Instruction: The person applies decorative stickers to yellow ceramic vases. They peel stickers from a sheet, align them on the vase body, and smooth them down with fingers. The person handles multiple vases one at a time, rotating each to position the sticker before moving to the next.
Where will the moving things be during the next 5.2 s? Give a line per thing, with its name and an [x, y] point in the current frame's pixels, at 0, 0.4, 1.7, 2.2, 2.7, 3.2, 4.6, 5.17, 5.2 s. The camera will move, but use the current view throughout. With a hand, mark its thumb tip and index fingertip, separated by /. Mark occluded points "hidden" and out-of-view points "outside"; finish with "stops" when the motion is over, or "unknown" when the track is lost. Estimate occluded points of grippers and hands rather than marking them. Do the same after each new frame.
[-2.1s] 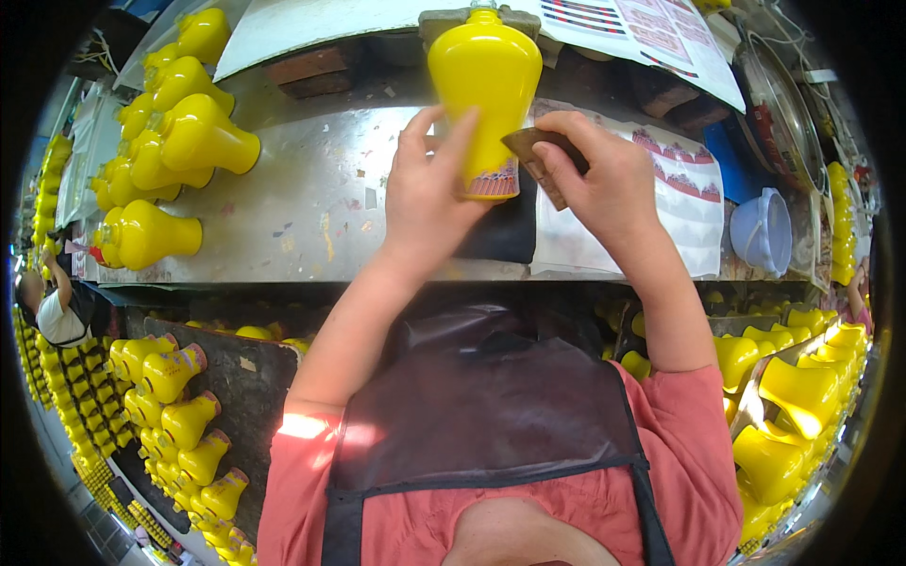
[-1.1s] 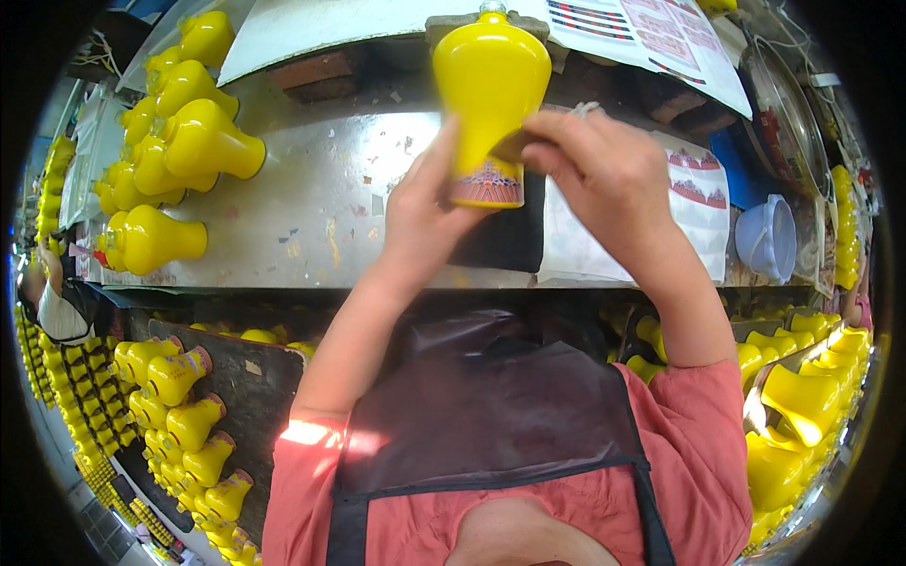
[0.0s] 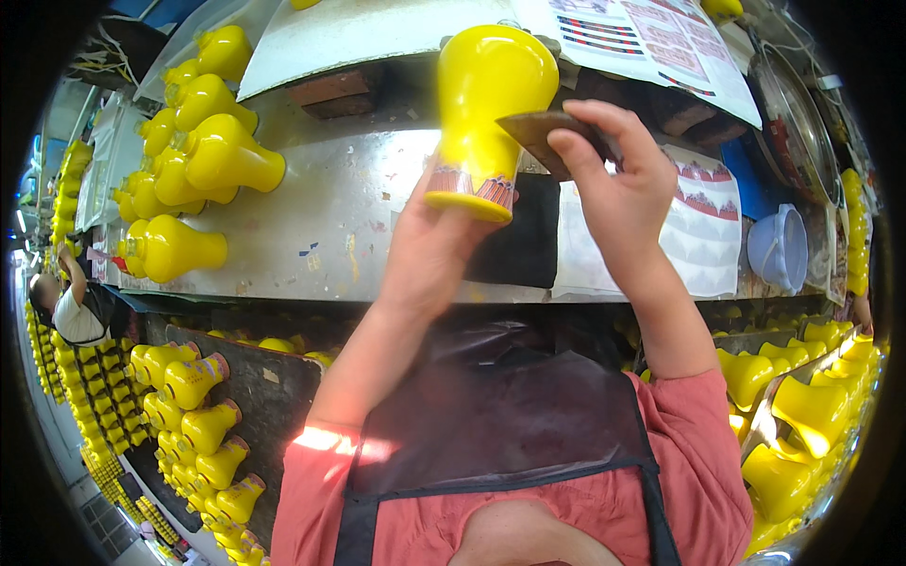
yellow ceramic vase: [490, 116] [490, 116] [506, 126] [509, 128] [508, 125] [502, 128] [505, 130] [492, 145] [491, 145]
flat brown scraper: [549, 137] [554, 176] [583, 203] [512, 236] [527, 207] [538, 179] [660, 221] [719, 136] [721, 135]
left hand: [475, 190]/[465, 145] [472, 191]/[471, 147] [495, 215]/[461, 144] [497, 223]/[482, 165] [509, 225]/[474, 146] [502, 165]/[445, 102] [513, 153]/[443, 90] [496, 183]/[448, 119] [495, 183]/[447, 118]
right hand: [551, 143]/[560, 117] [541, 209]/[563, 191] [561, 230]/[562, 209] [516, 278]/[493, 257] [551, 200]/[551, 174] [562, 178]/[566, 155] [662, 171]/[668, 144] [723, 92]/[721, 74] [726, 91]/[724, 74]

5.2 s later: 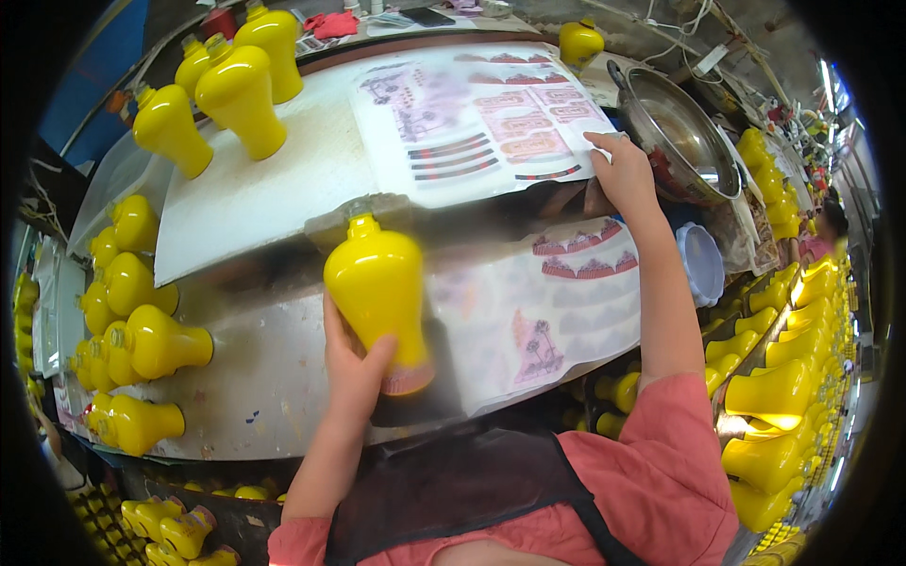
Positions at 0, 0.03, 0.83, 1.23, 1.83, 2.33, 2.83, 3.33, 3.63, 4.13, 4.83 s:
yellow ceramic vase: [378, 300] [377, 300] [375, 303] [376, 299] [374, 303] [376, 298] [382, 293] [386, 294] stops
flat brown scraper: [597, 198] [599, 195] [619, 202] [625, 178] [632, 139] [632, 225] [617, 206] [632, 210] [591, 336] [466, 266] [445, 314]
calligraphy label sticker: [571, 112] [571, 112] [571, 112] [571, 112] [588, 122] [608, 148] [610, 149] [587, 167] [404, 384] [367, 320] [355, 310]
left hand: [388, 337]/[335, 282] [388, 338]/[335, 282] [387, 339]/[339, 281] [385, 340]/[337, 283] [384, 344]/[336, 289] [385, 341]/[337, 285] [377, 320]/[334, 271] [378, 313]/[346, 259] [381, 310]/[337, 255] [407, 315]/[342, 273] [405, 319]/[327, 269]
right hand: [593, 152]/[588, 133] [596, 149]/[592, 131] [615, 158]/[603, 151] [664, 114]/[666, 119] [596, 110]/[594, 119] [625, 176]/[614, 167] [614, 155]/[615, 174] [611, 168]/[614, 165] [510, 285]/[507, 269] [388, 256]/[393, 232] [389, 263]/[370, 231]

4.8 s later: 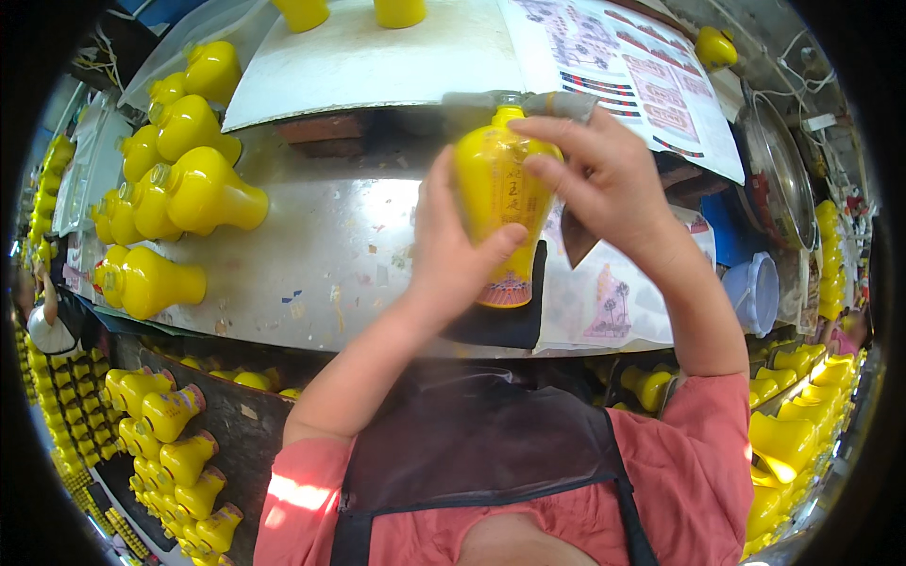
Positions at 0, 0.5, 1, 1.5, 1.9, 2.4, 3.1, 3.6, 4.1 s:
flat brown scraper: [578, 233] [561, 259] [561, 265] [557, 303] [550, 300] [540, 302] [541, 302] [558, 269] [553, 267]
left hand: [514, 229]/[441, 153] [521, 240]/[449, 146] [523, 233]/[453, 148] [479, 228]/[437, 163] [484, 232]/[445, 163] [490, 233]/[446, 162] [488, 237]/[446, 162] [500, 232]/[497, 152] [507, 228]/[497, 152]
right hand: [538, 161]/[525, 123] [531, 198]/[517, 143] [522, 199]/[513, 137] [532, 233]/[568, 155] [528, 228]/[560, 160] [522, 227]/[558, 160] [521, 230]/[558, 161] [531, 191]/[561, 148] [522, 188]/[559, 143]

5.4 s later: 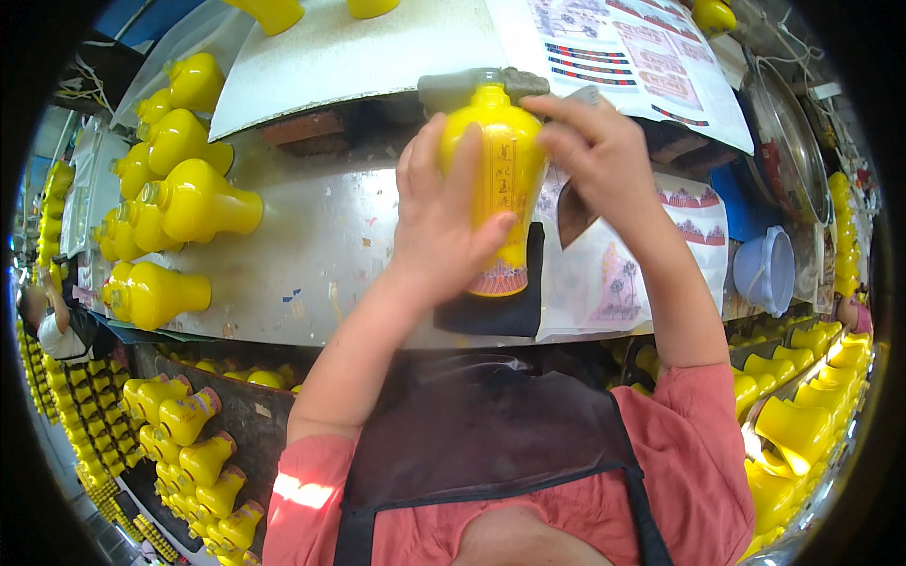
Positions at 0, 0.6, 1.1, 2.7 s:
flat brown scraper: [573, 212] [573, 190] [572, 172] [566, 206]
left hand: [509, 217]/[473, 130] [449, 207]/[427, 147] [466, 228]/[436, 162] [509, 218]/[466, 126]
right hand: [550, 115]/[538, 103] [524, 265]/[500, 259] [568, 168]/[581, 145] [555, 189]/[543, 160]

